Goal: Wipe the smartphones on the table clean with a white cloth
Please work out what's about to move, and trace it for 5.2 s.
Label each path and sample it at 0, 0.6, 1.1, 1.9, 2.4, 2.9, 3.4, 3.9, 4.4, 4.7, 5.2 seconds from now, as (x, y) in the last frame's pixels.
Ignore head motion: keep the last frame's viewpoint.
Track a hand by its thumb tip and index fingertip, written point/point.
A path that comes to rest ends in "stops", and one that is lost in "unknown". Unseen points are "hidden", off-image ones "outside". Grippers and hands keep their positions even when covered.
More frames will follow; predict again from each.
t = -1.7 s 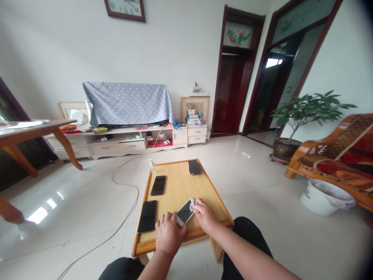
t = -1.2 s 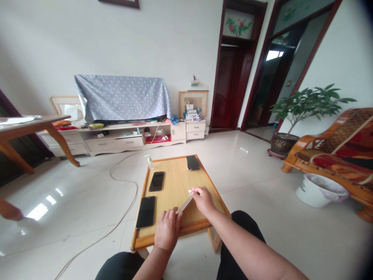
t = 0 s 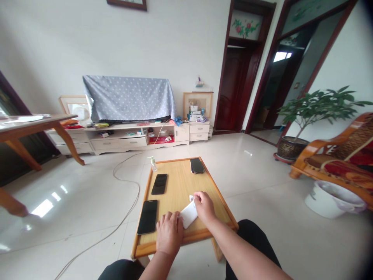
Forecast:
white smartphone: (188, 214) (186, 215) (190, 212) (189, 216) (192, 218) (192, 216) (190, 219) (191, 219) stops
small white cloth: (192, 198) (190, 202) (180, 214) (197, 207) (201, 215) (186, 224) (200, 207) (200, 207) (202, 210) (196, 225) (202, 223)
left hand: (181, 219)/(180, 216) (185, 225)/(181, 212) (181, 226)/(179, 212) (187, 232)/(181, 221) (189, 233)/(183, 222) (185, 232)/(180, 216) (187, 235)/(180, 216) (190, 235)/(185, 222) (190, 238)/(185, 222) (191, 238)/(186, 224) (191, 240)/(186, 228)
right hand: (196, 197)/(194, 195) (190, 214)/(185, 214) (181, 225)/(174, 219) (197, 222)/(193, 212) (197, 229)/(195, 218) (189, 233)/(182, 234) (202, 217)/(197, 210) (198, 215)/(193, 212) (205, 220)/(199, 214) (201, 229)/(197, 232) (204, 225)/(203, 231)

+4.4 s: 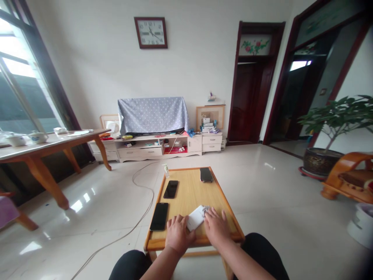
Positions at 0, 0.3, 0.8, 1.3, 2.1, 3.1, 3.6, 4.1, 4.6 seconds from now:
white smartphone: (195, 219) (197, 216) (196, 218) (200, 218) (206, 214) (202, 210) (197, 209) (195, 211) (190, 216)
small white cloth: (205, 211) (199, 222) (204, 221) (213, 207) (215, 203) (210, 209) (203, 202) (201, 201) (193, 203)
left hand: (193, 232)/(190, 219) (193, 232)/(190, 221) (193, 234)/(190, 224) (193, 230)/(193, 216) (203, 220)/(204, 211) (201, 222)/(194, 208) (197, 221)/(190, 207) (195, 222)/(189, 209) (193, 224)/(189, 212)
right hand: (207, 219)/(202, 214) (202, 225)/(199, 228) (205, 224)/(205, 229) (217, 212)/(214, 210) (218, 210)/(217, 212) (211, 211)/(209, 208) (203, 210)/(200, 206) (197, 208)/(196, 205) (191, 210)/(189, 207)

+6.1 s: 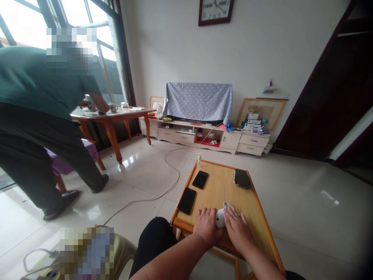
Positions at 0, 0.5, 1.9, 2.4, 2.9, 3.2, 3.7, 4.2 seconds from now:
white smartphone: (221, 217) (223, 214) (229, 215) (229, 223) (222, 226) (221, 225) (229, 230) (226, 226)
small white cloth: (228, 207) (231, 205) (242, 215) (237, 224) (230, 238) (233, 239) (250, 222) (249, 234)
left hand: (222, 229)/(218, 217) (221, 227)/(218, 215) (227, 227)/(220, 219) (228, 246)/(219, 225) (229, 255)/(218, 233) (230, 259)/(220, 235) (229, 268)/(228, 240) (229, 258)/(236, 236)
right hand: (224, 218)/(222, 210) (226, 215)/(225, 208) (242, 222)/(239, 218) (228, 222)/(228, 223) (230, 242)/(228, 230) (229, 243)/(228, 238) (245, 224)/(246, 226) (243, 236)/(243, 237)

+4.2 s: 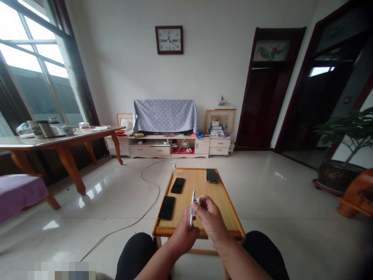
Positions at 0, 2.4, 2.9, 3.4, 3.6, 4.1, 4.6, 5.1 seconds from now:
white smartphone: (192, 208) (196, 206) (198, 204) (197, 203) (190, 199) (188, 205) (187, 211) (189, 215)
small white cloth: (199, 201) (203, 196) (207, 194) (205, 191) (199, 207) (202, 203) (204, 203) (194, 204)
left hand: (196, 230)/(199, 212) (185, 198)/(201, 205) (194, 200)/(198, 197) (194, 199)/(196, 195) (190, 198)/(188, 193) (187, 195)/(190, 200) (187, 200)/(189, 199) (180, 198)/(198, 201)
right hand: (194, 203)/(197, 206) (198, 199)/(215, 183) (209, 195)/(200, 193) (204, 191)/(197, 190) (195, 210)/(188, 209) (198, 204)/(194, 213) (199, 207)/(201, 198) (192, 214)/(194, 200)

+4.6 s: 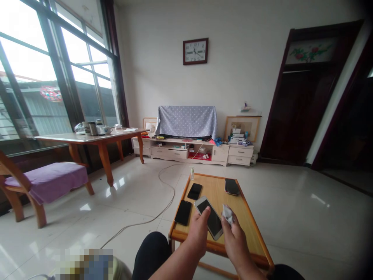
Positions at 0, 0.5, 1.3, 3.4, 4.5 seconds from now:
white smartphone: (210, 218) (211, 223) (220, 240) (213, 231) (211, 215)
small white cloth: (227, 214) (216, 213) (216, 210) (215, 216) (224, 235)
left hand: (211, 207)/(212, 206) (202, 204)/(222, 210) (204, 207)/(226, 210) (209, 206)/(225, 221) (206, 198)/(214, 205)
right hand: (223, 217)/(224, 208) (213, 223)/(215, 208) (212, 217)/(219, 200) (216, 213)/(218, 220) (223, 217)/(224, 222)

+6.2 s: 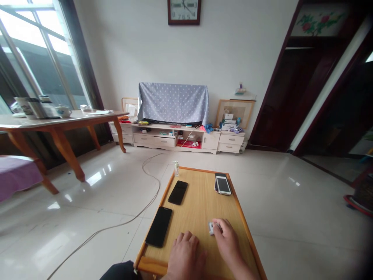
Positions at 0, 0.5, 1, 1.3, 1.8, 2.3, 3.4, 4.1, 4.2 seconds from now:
small white cloth: (213, 228) (214, 228) (220, 228) (216, 242) (208, 268) (213, 265) outside (203, 263) (192, 270)
black smartphone: (178, 192) (180, 189) (202, 220) (203, 236) (201, 241) (198, 243) (206, 239) stops
left hand: (203, 252)/(200, 251) (185, 202)/(181, 195) (204, 253)/(206, 236) outside/(196, 248) outside/(188, 257) outside/(185, 263) outside/(185, 252) outside/(181, 246) outside/(181, 245)
right hand: (215, 224)/(213, 223) (216, 223)/(213, 224) (225, 226)/(223, 224) (220, 234)/(216, 235) outside/(204, 263) outside/(203, 263) outside (197, 277)/(191, 274) outside

